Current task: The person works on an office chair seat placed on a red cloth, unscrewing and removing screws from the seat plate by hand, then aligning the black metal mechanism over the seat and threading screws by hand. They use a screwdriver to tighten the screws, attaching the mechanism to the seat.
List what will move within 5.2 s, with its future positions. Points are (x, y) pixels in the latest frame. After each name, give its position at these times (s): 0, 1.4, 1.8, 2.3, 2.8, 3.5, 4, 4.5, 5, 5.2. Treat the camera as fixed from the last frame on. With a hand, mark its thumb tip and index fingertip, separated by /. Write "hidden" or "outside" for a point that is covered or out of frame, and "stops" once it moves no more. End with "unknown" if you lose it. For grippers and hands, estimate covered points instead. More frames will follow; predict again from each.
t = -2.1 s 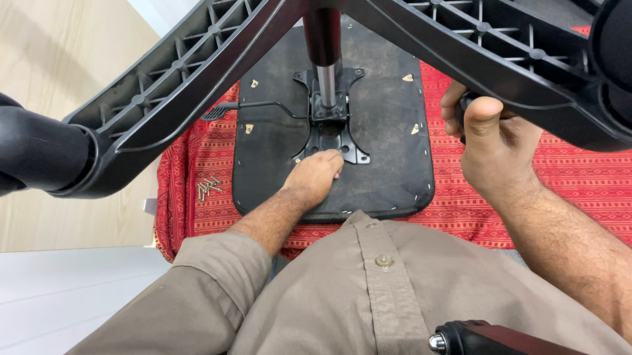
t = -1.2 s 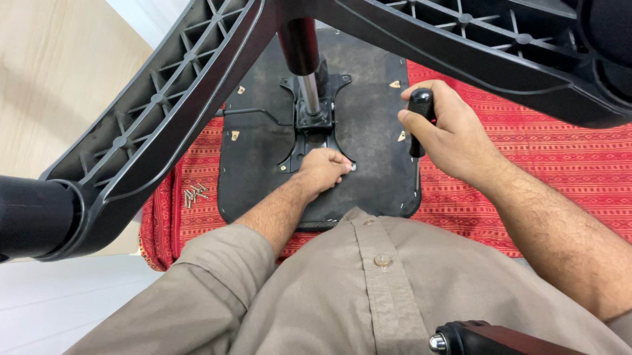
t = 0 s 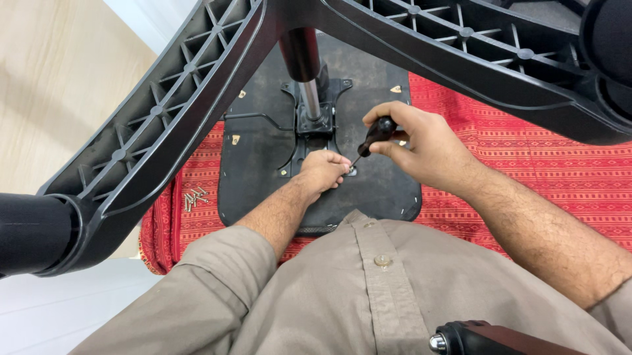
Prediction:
black-handled screwdriver: (375, 137) (356, 143) (357, 148) stops
left hand: (348, 167)/(350, 166) (368, 131)/(355, 107) (371, 132)/(353, 118) (373, 130)/(354, 121) (372, 137)/(352, 129) (370, 127)/(354, 106) (369, 124)/(344, 96) (366, 124)/(349, 97) (379, 130)/(353, 97) (375, 137)/(352, 108)
right hand: (372, 149)/(368, 123) (360, 151)/(352, 119) (359, 147)/(371, 122) (362, 144)/(372, 121) (366, 145)/(375, 126) (363, 146)/(354, 121) (355, 145)/(354, 124) (358, 142)/(351, 121) (364, 142)/(356, 119) (369, 140)/(374, 123)

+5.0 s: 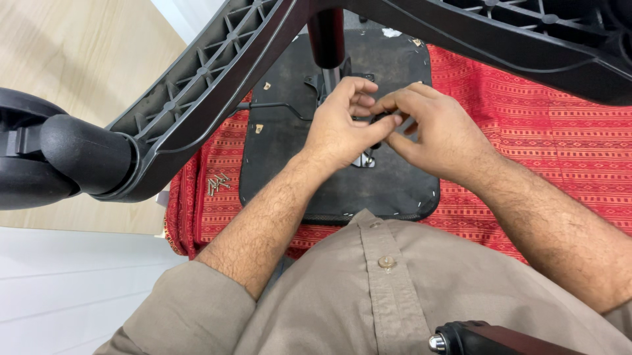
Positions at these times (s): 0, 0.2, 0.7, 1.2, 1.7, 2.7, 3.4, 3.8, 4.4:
left hand: (401, 121)/(376, 85) (396, 128)/(374, 98) (397, 131)/(378, 101) (397, 126)/(377, 111) (392, 124)/(377, 92) (398, 128)/(376, 97) (395, 127)/(381, 104) (394, 129)/(378, 100) (397, 129)/(377, 96)
right hand: (385, 132)/(378, 108) (389, 131)/(396, 113) (387, 136)/(391, 113) (386, 136)/(392, 107) (382, 138)/(368, 109) (391, 130)/(385, 109) (381, 143)/(372, 110) (383, 143)/(375, 110) (389, 136)/(381, 115)

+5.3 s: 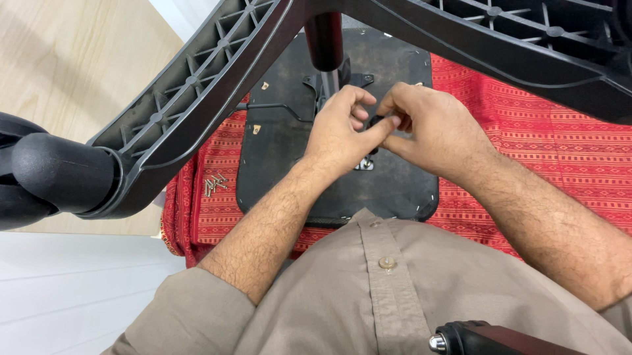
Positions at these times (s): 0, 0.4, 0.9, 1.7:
right hand: (387, 136)/(390, 115) (384, 135)/(375, 113) (390, 134)/(391, 113) (381, 138)/(377, 114)

